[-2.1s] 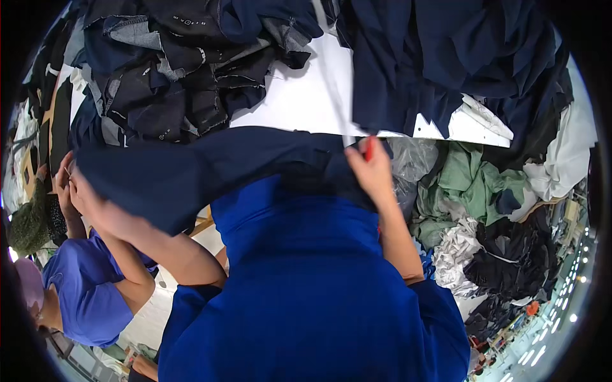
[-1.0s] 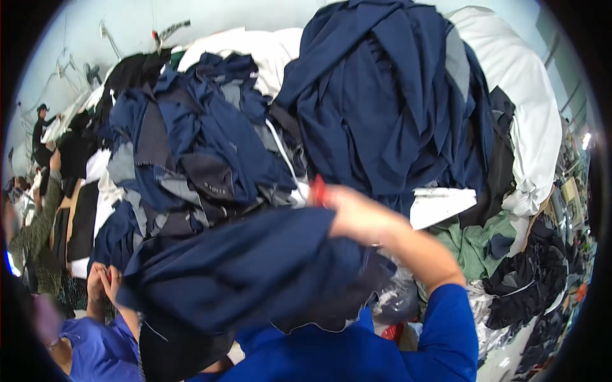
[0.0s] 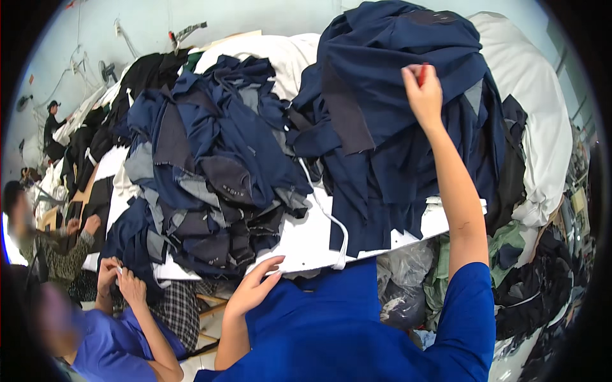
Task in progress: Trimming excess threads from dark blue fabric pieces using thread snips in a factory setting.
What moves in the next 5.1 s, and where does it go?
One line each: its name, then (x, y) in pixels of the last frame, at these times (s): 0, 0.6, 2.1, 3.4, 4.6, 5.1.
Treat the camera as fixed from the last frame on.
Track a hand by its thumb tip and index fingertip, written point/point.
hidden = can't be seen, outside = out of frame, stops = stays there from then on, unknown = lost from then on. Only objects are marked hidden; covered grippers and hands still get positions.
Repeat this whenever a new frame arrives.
red thread snips: (423, 74) hidden (400, 223) (383, 234) (323, 296) (378, 239)
navy garment piece with dark facing: (397, 76) (394, 84) (400, 132) (387, 123) stops
navy garment piece with dark facing: (256, 153) (256, 153) (256, 153) (256, 153) (306, 262) (311, 268)
left hand: (279, 275)/(282, 259) (293, 307)/(293, 286) (310, 298)/(313, 278) (278, 198)/(270, 178) (331, 225)/(328, 206) (309, 257)/(311, 250)
right hand: (408, 68)/(417, 74) (319, 149)/(321, 143) (403, 207)/(397, 199) (381, 223)/(383, 225) (307, 300)/(316, 291) (370, 238)/(359, 237)

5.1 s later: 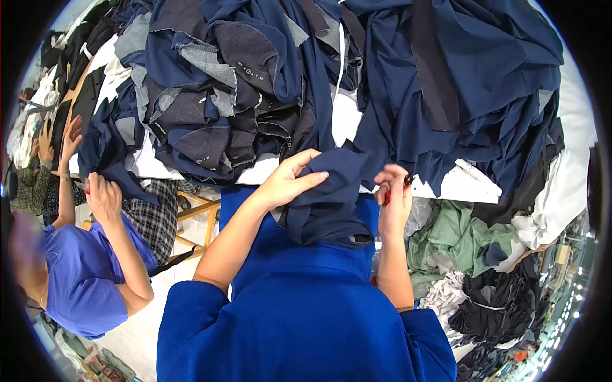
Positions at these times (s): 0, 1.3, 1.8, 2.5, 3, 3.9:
red thread snips: (407, 180) (377, 195) (377, 195) (377, 198) (390, 201) (384, 206)
navy garment piece with dark facing: (330, 191) (333, 199) (333, 202) (334, 209) (335, 212) (335, 206)
left hand: (326, 174)/(330, 165) (339, 181)/(346, 172) (343, 185)/(349, 178) (345, 192)/(350, 183) (347, 192)/(351, 185) (336, 177)/(340, 173)
right hand: (400, 175)/(388, 169) (365, 193)/(370, 187) (363, 195)/(369, 186) (364, 199)/(370, 192) (368, 194)/(369, 195) (367, 208)/(387, 189)

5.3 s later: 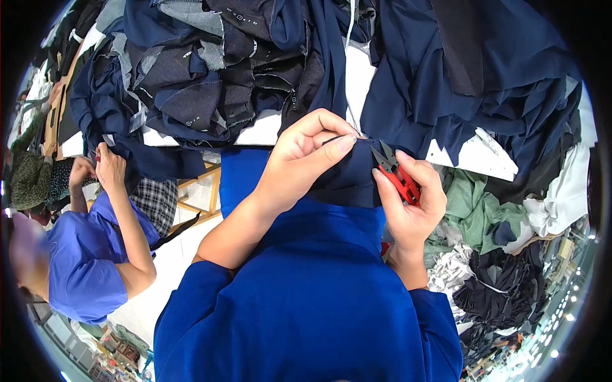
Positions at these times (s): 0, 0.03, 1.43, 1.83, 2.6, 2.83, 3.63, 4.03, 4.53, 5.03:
red thread snips: (397, 174) (397, 174) (380, 153) (392, 171) (404, 176) (409, 168) (413, 151) (390, 182) stops
navy garment piece with dark facing: (346, 175) (346, 175) (351, 175) (352, 178) (353, 184) (355, 184) stops
left hand: (347, 141)/(353, 135) (347, 142)/(353, 135) (356, 146)/(365, 130) (354, 144)/(365, 136) (362, 159)/(368, 147) (361, 161)/(367, 152) (359, 168)/(363, 158) (354, 158)/(363, 150) (354, 159)/(364, 151) (357, 164)/(367, 156)
right hand: (379, 177)/(399, 156) (379, 177)/(399, 156) (382, 162)/(390, 154) (383, 165)/(395, 157) (385, 171)/(409, 153) (382, 175)/(389, 140) (399, 162)/(405, 129) (373, 185)/(393, 149) stops

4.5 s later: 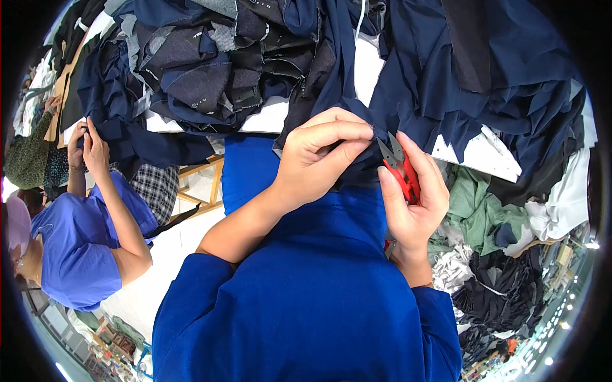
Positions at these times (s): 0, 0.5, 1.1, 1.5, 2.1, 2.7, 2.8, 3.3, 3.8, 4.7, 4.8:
red thread snips: (401, 169) (400, 167) (388, 175) (388, 175) (403, 169) (384, 176) (384, 176) (411, 159) (386, 177) (412, 149) (407, 163)
navy garment piece with dark facing: (361, 165) (365, 165) (347, 170) (348, 172) (358, 172) (344, 177) (344, 178) (360, 184) (350, 183) (360, 187) (355, 184)
left hand: (363, 144)/(373, 136) (366, 149)/(376, 141) (343, 142)/(358, 145) (345, 146)/(359, 145) (346, 152)/(359, 156) (341, 149)/(353, 149) (343, 150)/(354, 150) (353, 169)/(364, 171) (339, 155)/(353, 151) (353, 165)/(365, 168) (348, 161)/(363, 161)
right hand: (382, 170)/(403, 134) (379, 170)/(400, 135) (373, 179)/(386, 143) (372, 176)/(387, 140) (388, 169)/(408, 135) (370, 179)/(385, 143) (370, 178)/(385, 144) (398, 158)/(418, 127) (372, 179)/(387, 145) (404, 156)/(411, 127) (397, 166)/(415, 125)

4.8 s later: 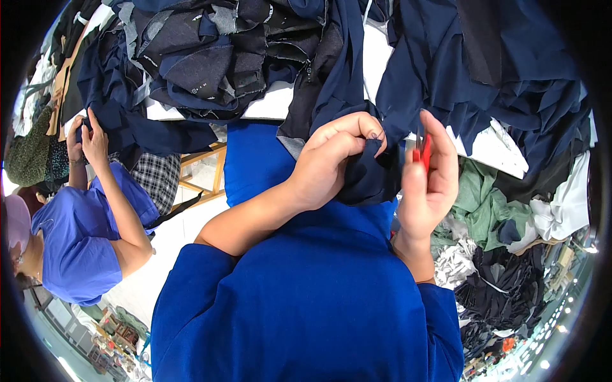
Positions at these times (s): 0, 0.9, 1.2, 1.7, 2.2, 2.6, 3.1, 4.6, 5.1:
red thread snips: (422, 152) (446, 150) (415, 171) (428, 174) (423, 163) (421, 176) (423, 163) (496, 161) (378, 124)
navy garment piece with dark facing: (366, 173) (358, 175) (359, 172) (367, 178) (365, 176) (362, 159) (363, 157) (364, 155) (338, 140)
left hand: (359, 147)/(375, 148) (373, 153)/(386, 149) (368, 148)/(384, 144) (367, 140)/(388, 150) (372, 144)/(391, 143) (361, 156)/(370, 141) (362, 147)/(361, 103) (361, 141)/(347, 84) (336, 248)/(373, 221)
right hand: (412, 155)/(430, 113) (417, 132)/(418, 124) (384, 152)/(389, 132) (398, 150)/(400, 138) (393, 155)/(398, 117) (386, 152)/(398, 147) (392, 171)/(431, 133) (497, 147)/(478, 136) (350, 122)/(363, 130)

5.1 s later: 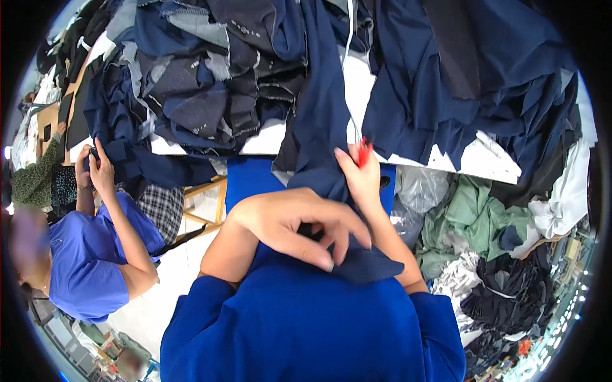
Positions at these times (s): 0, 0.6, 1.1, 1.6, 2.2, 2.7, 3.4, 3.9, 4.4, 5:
red thread snips: (364, 152) (426, 190) (336, 211) (385, 99) (350, 225) (428, 196) (384, 167) (409, 166) (425, 156) (412, 152)
navy garment piece with dark facing: (325, 172) (354, 179) (346, 173) (349, 185) (333, 179) (342, 190) (333, 179) (341, 173) (342, 175) (333, 181)
left hand: (324, 268)/(357, 242) (337, 181)/(341, 177) (320, 120)/(326, 107) (347, 186)/(352, 176) (333, 101)/(347, 104) (326, 164)/(324, 153) (346, 182)/(350, 172) (339, 159)/(334, 151) (335, 163)/(338, 154) (341, 181)/(340, 173)
right hand: (338, 153)/(350, 159) (392, 182)/(403, 187) (320, 226)/(336, 221) (364, 100)/(382, 101) (351, 214)/(356, 214) (409, 186)/(416, 192) (366, 165)/(374, 169) (378, 162)/(398, 171) (398, 161)/(398, 141) (395, 151)/(380, 138)

